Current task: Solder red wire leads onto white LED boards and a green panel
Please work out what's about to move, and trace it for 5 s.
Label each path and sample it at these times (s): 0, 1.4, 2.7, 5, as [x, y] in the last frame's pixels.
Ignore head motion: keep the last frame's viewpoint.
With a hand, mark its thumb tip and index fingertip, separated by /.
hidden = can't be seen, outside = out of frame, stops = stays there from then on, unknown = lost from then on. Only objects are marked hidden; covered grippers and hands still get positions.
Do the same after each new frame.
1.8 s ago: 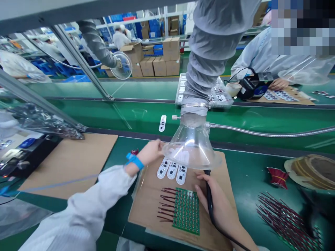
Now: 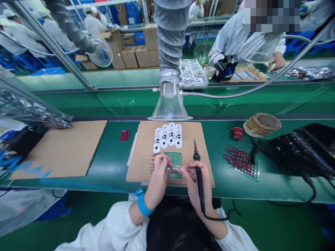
black soldering iron: [199, 174] [206, 142] [204, 141] [200, 141]
left hand: [168, 158]/[169, 163] [159, 132]/[156, 132] [159, 135]/[159, 132] unknown
right hand: [181, 168]/[189, 166] [198, 136]/[198, 140] [199, 135]/[200, 138] [188, 135]/[191, 137]

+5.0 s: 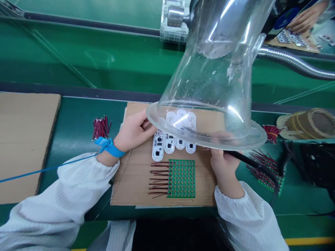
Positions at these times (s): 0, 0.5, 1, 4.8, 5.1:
black soldering iron: [230, 152] [229, 151] [227, 152] [210, 149] [212, 151]
right hand: [210, 139]/[212, 140] [211, 139]/[211, 138] [204, 140]/[207, 137] [206, 143]/[203, 144] [206, 144]/[202, 147]

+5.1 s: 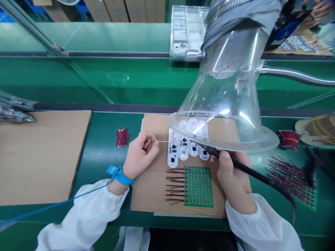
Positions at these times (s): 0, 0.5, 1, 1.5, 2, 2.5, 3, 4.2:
black soldering iron: [228, 159] [220, 166] [216, 165] [215, 164] [213, 164] [264, 179] [269, 190] [258, 191]
white oval LED board: [173, 148] [173, 148] [173, 148] [173, 148] [173, 148] [173, 148] [173, 136] [173, 136]
thin silver solder wire: [162, 142] [161, 143] [162, 144] [161, 143] [159, 142] [167, 160] [181, 151] [195, 157]
left hand: [156, 141]/[154, 143] [153, 143]/[152, 144] [157, 145]/[157, 146] [154, 144]/[153, 145] [152, 142]/[152, 143] [162, 158]/[165, 159] [180, 153]/[180, 151] [192, 159]/[193, 159]
right hand: [221, 151]/[217, 155] [205, 160]/[204, 156] [202, 159]/[200, 152] [200, 159]/[200, 152] [197, 157]/[198, 153] [260, 172]/[255, 169] [260, 180]/[255, 177] [243, 179]/[241, 178]

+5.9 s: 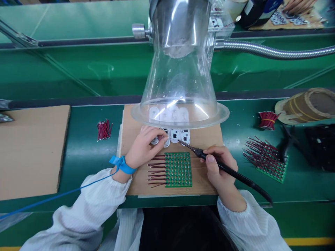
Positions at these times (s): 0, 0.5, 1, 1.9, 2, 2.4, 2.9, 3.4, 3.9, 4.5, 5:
black soldering iron: [217, 163] [216, 163] [215, 163] [219, 160] [215, 160] [209, 164] [209, 164] [207, 164] [203, 163] [206, 161] [197, 158]
thin silver solder wire: [168, 138] [168, 138] [168, 138] [156, 142] [158, 143] [158, 143] [158, 144] [158, 144] [158, 144] [146, 141] [146, 142]
left hand: [166, 138]/[166, 138] [166, 138]/[166, 138] [166, 138]/[165, 140] [156, 141]/[159, 142] [156, 143]/[155, 142] [157, 144]/[157, 144] [157, 144]/[157, 144] [156, 144]/[156, 145] [156, 143]/[156, 145] [145, 140]/[146, 142] [143, 142]/[143, 143]
right hand: [204, 155]/[204, 153] [203, 156]/[203, 153] [202, 156]/[202, 153] [212, 153]/[208, 151] [206, 154]/[203, 152] [198, 156]/[196, 155] [199, 157]/[196, 155] [195, 158]/[194, 155] [191, 160]/[191, 155] [198, 157]/[196, 153] [187, 152]/[185, 151]

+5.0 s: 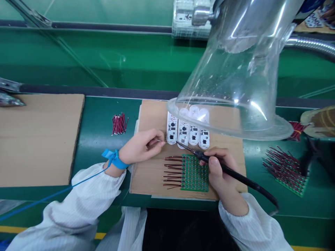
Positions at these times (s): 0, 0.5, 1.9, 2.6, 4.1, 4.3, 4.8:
black soldering iron: [220, 165] [218, 165] [214, 165] [213, 165] [273, 151] [263, 174] [216, 162]
green circuit panel with red leads: [195, 173] [195, 173] [195, 173] [195, 173] [199, 126] [199, 144] [199, 155]
brown cardboard work sheet: [189, 151] [189, 151] [189, 151] [189, 151] [192, 133] [193, 150] [192, 157]
right hand: [208, 157]/[205, 155] [206, 157]/[204, 155] [200, 159]/[201, 155] [201, 163]/[201, 154] [256, 140]/[261, 129] [245, 165]/[249, 154] [205, 166]/[206, 156]

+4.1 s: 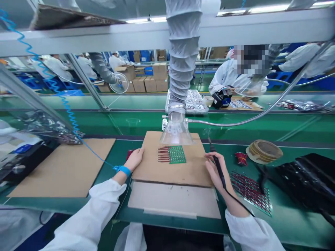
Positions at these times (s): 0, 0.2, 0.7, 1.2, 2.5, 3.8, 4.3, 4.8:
black soldering iron: [218, 166] [221, 185] [190, 178] [187, 180] [184, 171] [196, 177] stops
green circuit panel with red leads: [177, 154] [179, 167] [178, 174] [176, 172] stops
brown cardboard work sheet: [173, 158] [174, 170] [173, 175] stops
small bunch of red wire leads: hidden hidden [128, 150] [127, 151] [168, 166] [164, 163] stops
right hand: [207, 159]/[208, 154] [208, 180]/[209, 172] [183, 183]/[182, 173] [178, 183]/[177, 173] [174, 168]/[174, 170] [189, 173]/[191, 174] stops

